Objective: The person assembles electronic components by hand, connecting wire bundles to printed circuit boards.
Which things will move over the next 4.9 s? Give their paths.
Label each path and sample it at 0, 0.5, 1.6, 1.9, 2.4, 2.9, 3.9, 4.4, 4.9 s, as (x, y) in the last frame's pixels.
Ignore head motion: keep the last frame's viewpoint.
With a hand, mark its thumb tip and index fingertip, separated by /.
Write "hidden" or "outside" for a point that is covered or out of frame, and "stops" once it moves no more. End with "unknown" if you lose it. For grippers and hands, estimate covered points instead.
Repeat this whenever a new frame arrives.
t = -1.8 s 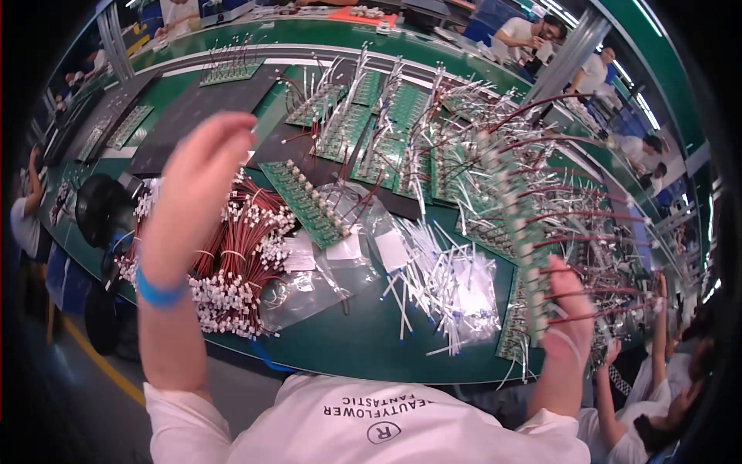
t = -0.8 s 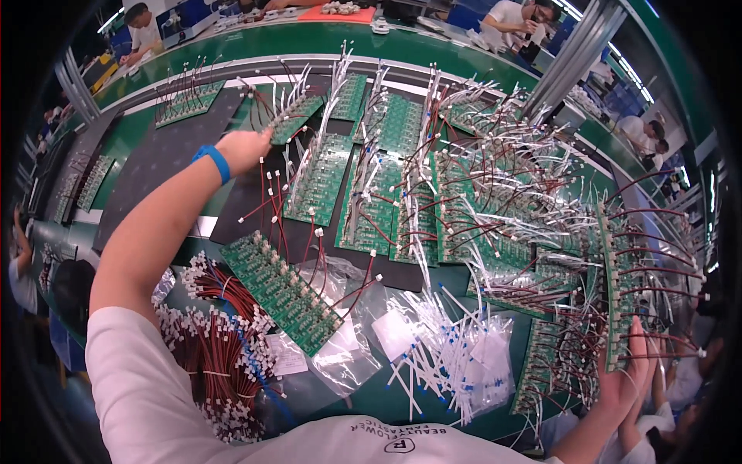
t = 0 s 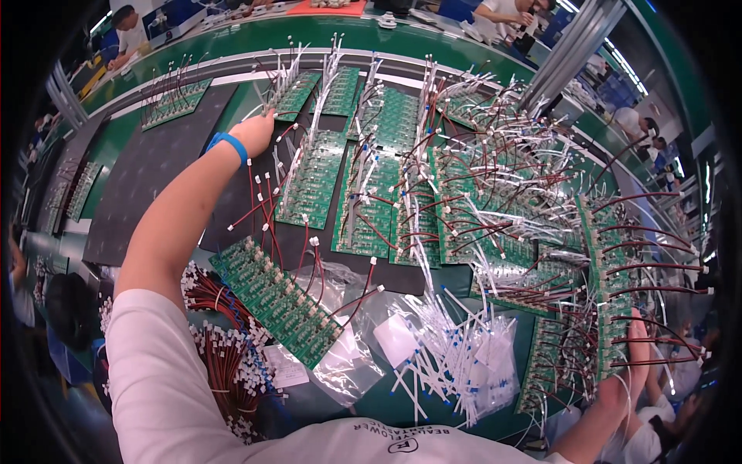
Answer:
green circuit board with red wires and white ribbon cables: (607, 284) (518, 179) (245, 168) (272, 146) (266, 186) stops
green circuit board with red wires only: (276, 302) (276, 302) (276, 302) (276, 302) (276, 302) (276, 302) (276, 302) (276, 302) (267, 397)
green circuit board with red wires and white ribbon cables: hidden hidden hidden hidden hidden hidden (527, 252) (612, 417) (552, 422)
left hand: (263, 131)/(270, 115) (245, 160)/(240, 158) outside outside outside/(280, 433) (339, 415)/(331, 375) (306, 406)/(285, 363) (292, 344)/(294, 335) (289, 454)/(297, 436)
right hand: (638, 330)/(631, 304) (604, 218)/(571, 191) (266, 168)/(273, 163) (262, 165)/(267, 168) (200, 376)/(200, 344) (442, 291)/(447, 270) (529, 254)/(520, 255) (613, 365)/(616, 366) (573, 375)/(577, 366)

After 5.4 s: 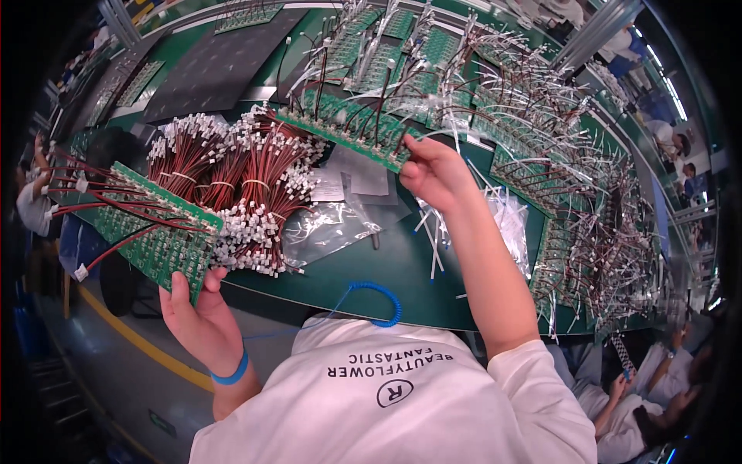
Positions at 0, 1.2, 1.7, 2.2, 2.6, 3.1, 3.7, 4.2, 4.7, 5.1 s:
green circuit board with red wires only: (156, 230) (168, 219) (219, 175) (279, 180) (259, 192) (241, 210) (294, 195) (344, 179) (365, 174) (337, 170)
green circuit board with red wires and white ribbon cables: (343, 130) (319, 99) (321, 100) (321, 100) (321, 100) (321, 100) (321, 100) hidden hidden hidden
clear plastic bag with white label: (422, 175) (422, 175) (422, 175) (422, 175) (422, 175) (404, 171) (395, 182) stops
left hand: (175, 275)/(178, 254) (187, 277)/(183, 248) (229, 254)/(210, 207) (287, 248)/(278, 191) (278, 251)/(261, 199) (256, 269)/(239, 222) (300, 251)/(286, 203) (361, 248)/(359, 192) (362, 233)/(365, 191) (337, 218)/(341, 194)
right hand: (413, 138)/(413, 141) (367, 113)/(362, 106) (400, 211)/(405, 186) (427, 229)/(445, 203) (410, 189)/(432, 174) (411, 165)/(424, 162) (430, 242)/(446, 225) (515, 377)/(507, 364) (608, 342)/(600, 342) (586, 341)/(579, 337)

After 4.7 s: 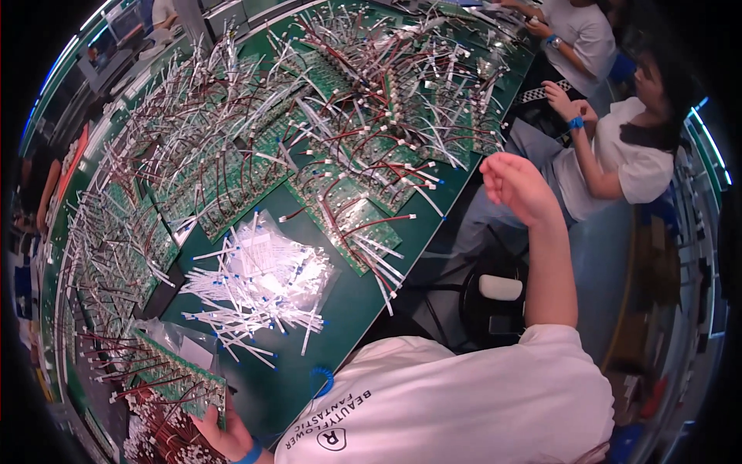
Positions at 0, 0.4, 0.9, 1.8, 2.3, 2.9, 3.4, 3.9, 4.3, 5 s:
green circuit board with red wires only: (176, 374) (177, 378) (174, 385) (179, 390) (182, 380) (185, 383) (186, 378) (184, 362) (192, 375) (188, 377)
green circuit board with red wires and white ribbon cables: (435, 116) (435, 116) (435, 116) (435, 116) (442, 113) (409, 90) (448, 39) (394, 12) outside (269, 28)
left hand: (210, 411)/(187, 383) (206, 404)/(194, 383) (205, 414)/(195, 392) (210, 413)/(200, 394) (210, 410)/(201, 395) (217, 413)/(203, 396) (219, 403)/(202, 389) (204, 383)/(180, 385) (207, 393)/(184, 397) (215, 398)/(187, 403)
right hand: (492, 161)/(483, 174) (473, 186)/(463, 193) (496, 143)/(489, 152) (507, 132)/(507, 138) (445, 136)/(436, 142) (432, 102)/(438, 115) (503, 70)/(510, 86) (466, 27)/(469, 39) outside (275, 26)/(268, 33)

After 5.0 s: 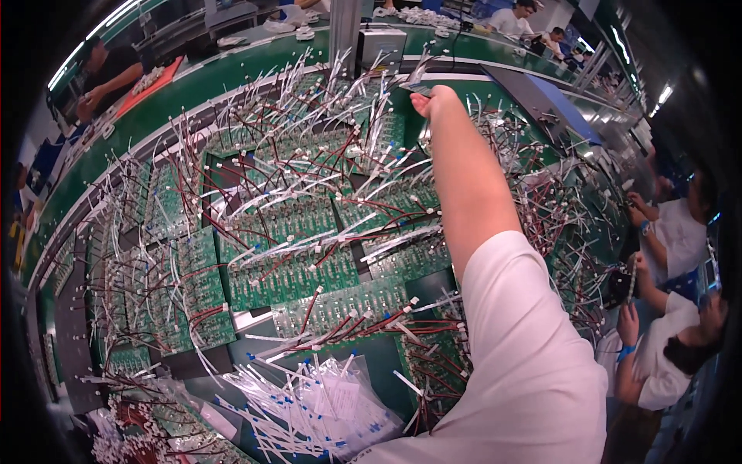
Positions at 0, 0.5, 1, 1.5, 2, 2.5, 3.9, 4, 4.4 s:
green circuit board with red wires and white ribbon cables: hidden hidden hidden hidden hidden hidden (504, 214) (504, 209) (524, 209)
left hand: outside/(184, 455) outside/(185, 457) outside/(184, 457) outside/(182, 461) outside/(185, 455) outside/(187, 457) (216, 463)/(206, 451) (215, 463)/(205, 450) (213, 463)/(183, 447)
right hand: (428, 90)/(416, 93) (415, 112)/(412, 112) (418, 111)/(415, 114) (391, 98)/(404, 104) (366, 161)/(366, 159) (361, 171)/(348, 169) (505, 242)/(509, 221) (511, 229)/(515, 221) (539, 223)/(539, 220)

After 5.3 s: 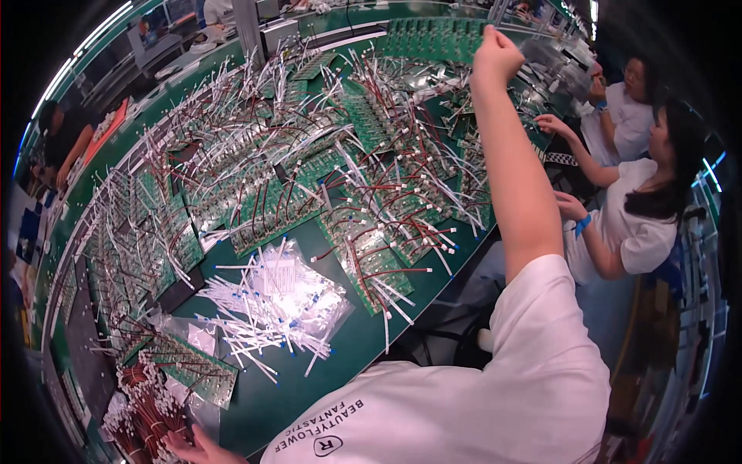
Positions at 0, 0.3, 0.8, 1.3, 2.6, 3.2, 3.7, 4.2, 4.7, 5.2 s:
green circuit board with red wires and white ribbon cables: (435, 41) (445, 10) (253, 397) (229, 383) (209, 357) (201, 364) (209, 368) (229, 369) (224, 346) (227, 343)
left hand: (192, 427)/(168, 431) outside/(174, 443) (178, 380)/(233, 337) (197, 370)/(201, 320) (258, 378)/(237, 329) (257, 388)/(231, 365) (261, 390)/(235, 371) (258, 370)/(231, 345) (228, 348)/(222, 319) (214, 345)/(226, 330)
right hand: (491, 26)/(488, 31) (527, 11)/(525, 8) (352, 415)/(341, 423) (361, 437)/(352, 447) (332, 369)/(319, 358) (313, 373)/(304, 367) (303, 362)/(297, 361) (307, 359)/(297, 356) (283, 339)/(273, 346) (280, 334)/(268, 342)

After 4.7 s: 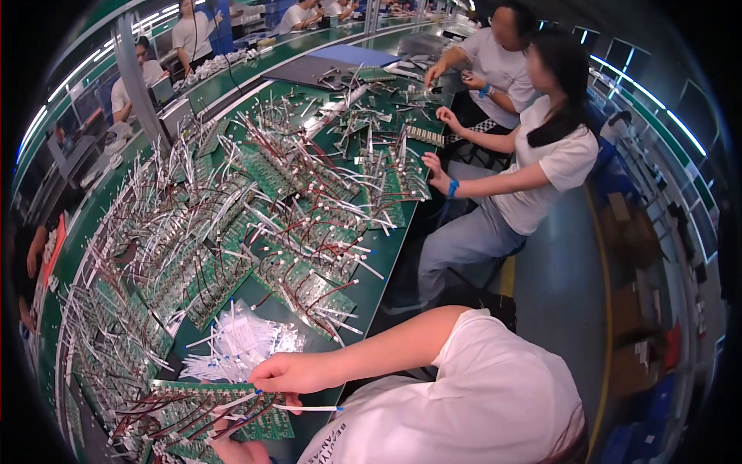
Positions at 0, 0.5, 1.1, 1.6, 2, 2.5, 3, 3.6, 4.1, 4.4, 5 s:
green circuit board with red wires and white ribbon cables: (215, 411) (216, 407) (212, 409) (217, 376) (287, 78) (320, 77) (312, 102) (302, 111) (308, 106) (305, 113) (300, 116)
left hand: (218, 411)/(206, 390) (208, 414)/(213, 399) (207, 414)/(213, 398) (210, 399)/(221, 375) (196, 361)/(211, 332) (189, 385)/(202, 368) (195, 387)/(206, 366) stops
right hand: (258, 386)/(254, 397) (253, 382)/(247, 394) (252, 387)/(248, 398) (265, 353)/(251, 366) (337, 73)/(325, 77) (333, 76)/(327, 77) (328, 102)/(324, 104) (319, 111)/(317, 112) stops

